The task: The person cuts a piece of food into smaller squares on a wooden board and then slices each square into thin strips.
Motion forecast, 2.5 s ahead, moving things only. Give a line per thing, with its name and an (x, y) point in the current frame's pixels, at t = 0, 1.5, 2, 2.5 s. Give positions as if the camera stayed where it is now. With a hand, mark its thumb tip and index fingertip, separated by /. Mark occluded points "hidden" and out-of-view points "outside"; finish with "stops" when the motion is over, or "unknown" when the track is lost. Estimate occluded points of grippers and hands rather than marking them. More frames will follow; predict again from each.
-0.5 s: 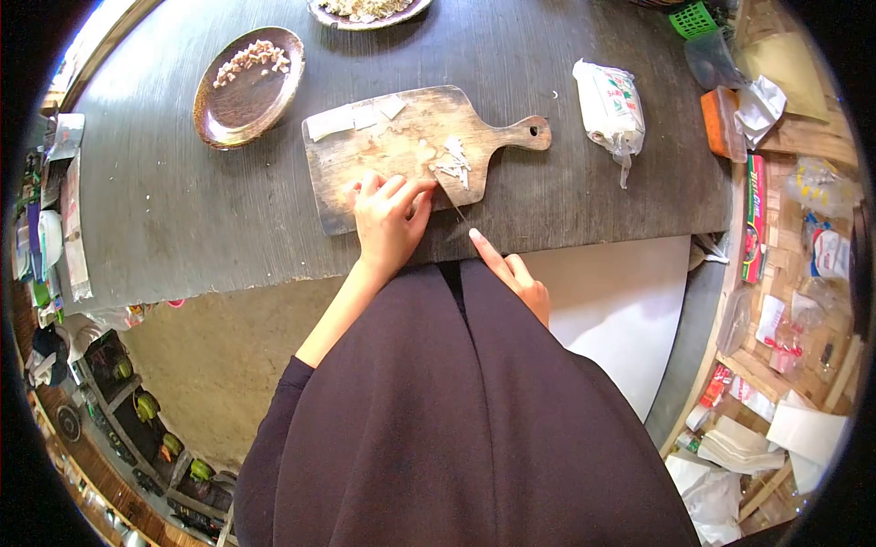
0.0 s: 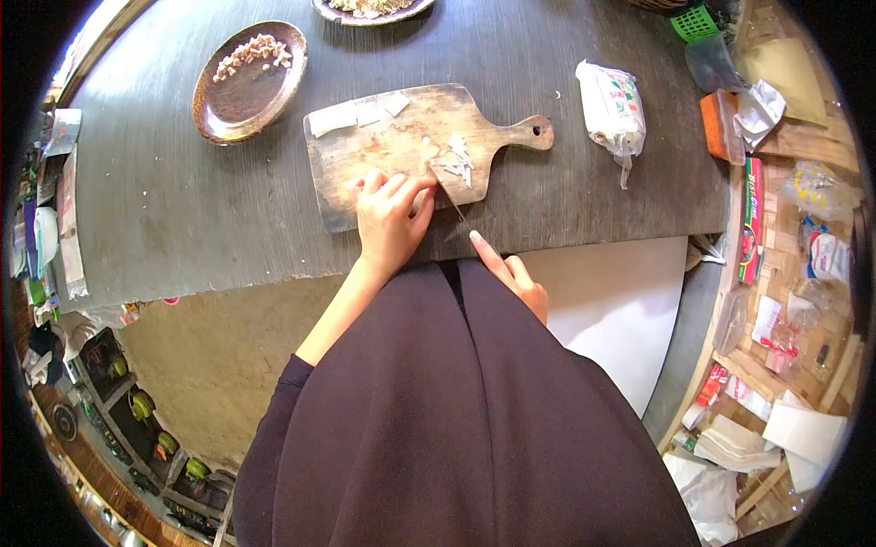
small kitchen knife: (456, 208) (450, 211) (449, 211) (499, 175)
small pale square of food: (427, 183) (415, 200) (415, 200) (450, 166)
left hand: (430, 193)/(433, 185) (426, 197)/(423, 194) (424, 199)/(422, 195) (436, 199)/(442, 163)
right hand: (485, 280)/(473, 238) (481, 281)/(465, 240) (479, 278)/(466, 237) (517, 239)/(515, 198)

